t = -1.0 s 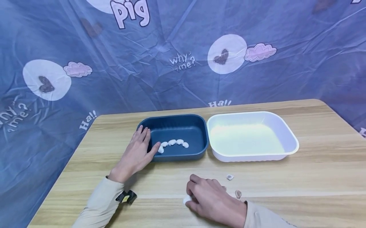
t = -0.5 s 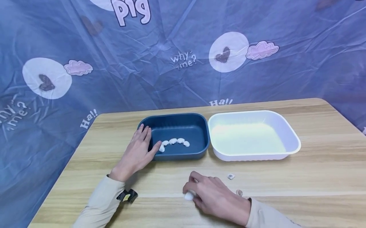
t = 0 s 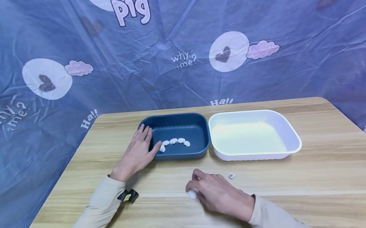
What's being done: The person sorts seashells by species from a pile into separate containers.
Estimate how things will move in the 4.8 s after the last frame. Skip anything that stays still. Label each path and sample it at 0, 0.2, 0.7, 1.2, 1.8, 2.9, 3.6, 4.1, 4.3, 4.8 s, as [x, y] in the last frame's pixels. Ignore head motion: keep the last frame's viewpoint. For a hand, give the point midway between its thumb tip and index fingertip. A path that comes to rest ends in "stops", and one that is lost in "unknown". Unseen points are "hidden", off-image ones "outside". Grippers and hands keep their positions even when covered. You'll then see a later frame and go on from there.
white ribbed seashell: [192, 194] [194, 197] [182, 166] [179, 157] [175, 148] [175, 145] stops
right hand: [196, 197] [198, 199] [187, 170] [180, 145] [181, 148] [184, 146] [242, 183] [236, 179] [236, 178] [234, 181]

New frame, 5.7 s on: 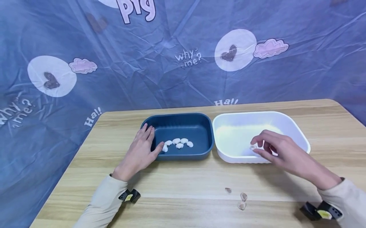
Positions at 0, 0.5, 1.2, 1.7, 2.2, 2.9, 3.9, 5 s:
small gray-white seashell: [253, 147] [230, 131] stops
small brown seashell: [244, 197] [244, 197] [244, 197] [245, 197] [246, 194] [254, 143] [253, 137] [251, 142]
right hand: [258, 149] [259, 140] [258, 164] [249, 200] [250, 199] [259, 146] [260, 140] [260, 179]

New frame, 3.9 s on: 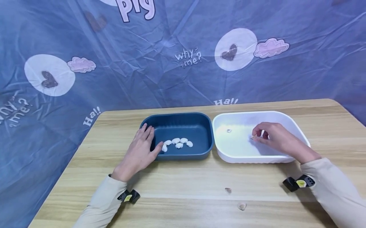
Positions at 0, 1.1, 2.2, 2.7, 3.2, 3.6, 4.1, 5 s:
small brown teardrop seashell: [228, 190] [228, 190] [234, 191] [232, 194] [233, 190] [234, 191] [236, 204] [231, 203]
right hand: [260, 140] [260, 180] [238, 197] [236, 199] [237, 193] [238, 196] [239, 197] [235, 207]

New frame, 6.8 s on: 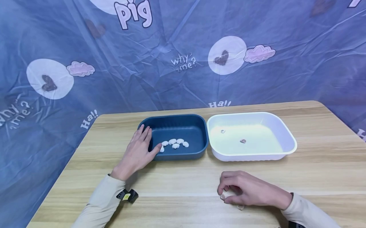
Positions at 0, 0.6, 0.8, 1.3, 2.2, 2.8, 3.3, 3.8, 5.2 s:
small brown teardrop seashell: [222, 197] [222, 195] [222, 196] [226, 180] [227, 136] [228, 140] stops
small beige seashell: [241, 207] [241, 207] [241, 207] [241, 207] [241, 207] [241, 207] [241, 207] [241, 207] [240, 191]
right hand: [225, 202] [225, 198] [226, 199] [232, 184] [233, 138] [234, 142] unknown

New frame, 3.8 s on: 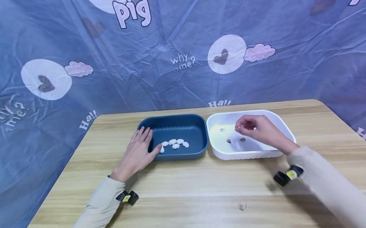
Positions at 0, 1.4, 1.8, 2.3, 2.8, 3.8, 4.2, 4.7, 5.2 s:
small beige seashell: [242, 206] [242, 192] [251, 170] [253, 168] [255, 166] [257, 161] [256, 159] [259, 150] [256, 141]
right hand: [241, 133] [247, 197] [255, 176] [259, 172] [260, 171] [262, 166] [263, 163] [263, 152] [261, 144]

